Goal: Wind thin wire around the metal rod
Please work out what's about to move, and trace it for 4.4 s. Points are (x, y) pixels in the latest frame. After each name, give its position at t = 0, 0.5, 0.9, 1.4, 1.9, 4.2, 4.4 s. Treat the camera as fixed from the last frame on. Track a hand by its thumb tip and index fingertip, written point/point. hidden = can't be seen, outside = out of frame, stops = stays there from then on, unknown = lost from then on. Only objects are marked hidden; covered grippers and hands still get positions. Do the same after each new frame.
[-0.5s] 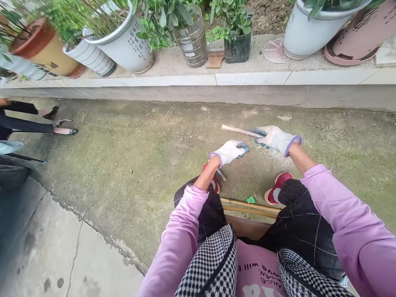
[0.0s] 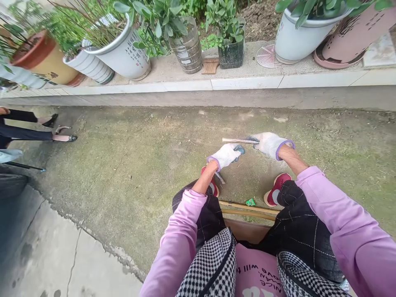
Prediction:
long metal rod: (243, 141) (238, 158) (240, 129) (241, 126) (237, 164) (239, 159) (239, 158)
left hand: (240, 152)/(241, 157) (235, 152)/(236, 153) (241, 149)/(247, 148) (240, 153)/(244, 156) (233, 153)/(235, 156) unknown
right hand: (253, 146)/(250, 146) (248, 161)/(247, 158) (248, 144)/(244, 137) (247, 142)/(244, 136) (251, 163)/(246, 158) (247, 164)/(245, 158) (254, 166)/(247, 162)

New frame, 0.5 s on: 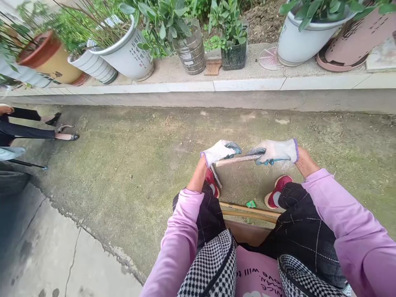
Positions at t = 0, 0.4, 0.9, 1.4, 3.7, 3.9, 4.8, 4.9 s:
long metal rod: (240, 159) (242, 130) (243, 128) (239, 165) (241, 160) stops
thin wire: hidden (250, 144) (249, 142) hidden hidden hidden hidden (242, 155)
left hand: (237, 153)/(238, 154) (242, 150)/(249, 149) (242, 155)/(246, 157) (235, 154)/(237, 157) unknown
right hand: (250, 163)/(248, 159) (250, 145)/(246, 138) (249, 144)/(245, 137) (253, 165)/(248, 160) (248, 165)/(247, 160) (256, 168)/(249, 163) unknown

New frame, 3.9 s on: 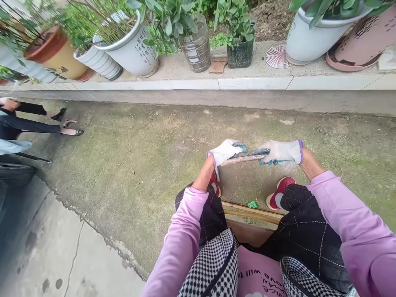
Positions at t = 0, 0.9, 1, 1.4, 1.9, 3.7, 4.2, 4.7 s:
long metal rod: (244, 158) (246, 161) (246, 161) (249, 145) (240, 133) (244, 164) (247, 145) (246, 158)

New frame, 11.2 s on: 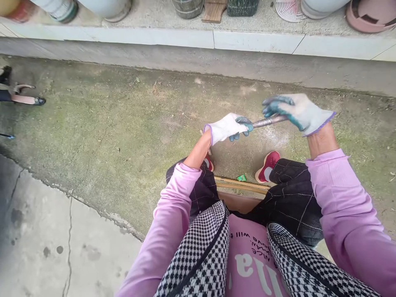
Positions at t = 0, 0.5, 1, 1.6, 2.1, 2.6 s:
long metal rod: (257, 125) (252, 102) (245, 99) (214, 118) (215, 131) (215, 149)
thin wire: hidden (248, 118) (252, 99) hidden hidden hidden
left hand: (252, 130)/(252, 130) (247, 107)/(243, 120) (242, 102)/(249, 109) (213, 126)/(214, 121) unknown
right hand: (267, 109)/(261, 108) (242, 122)/(246, 121) (250, 104)/(257, 105) unknown

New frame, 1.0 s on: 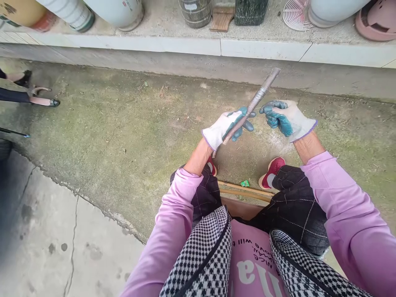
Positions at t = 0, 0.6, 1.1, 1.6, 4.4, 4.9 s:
long metal rod: (252, 106) (220, 123) (220, 137) (220, 154) (243, 200) (230, 183)
left hand: (248, 109)/(255, 115) (218, 130)/(219, 126) unknown

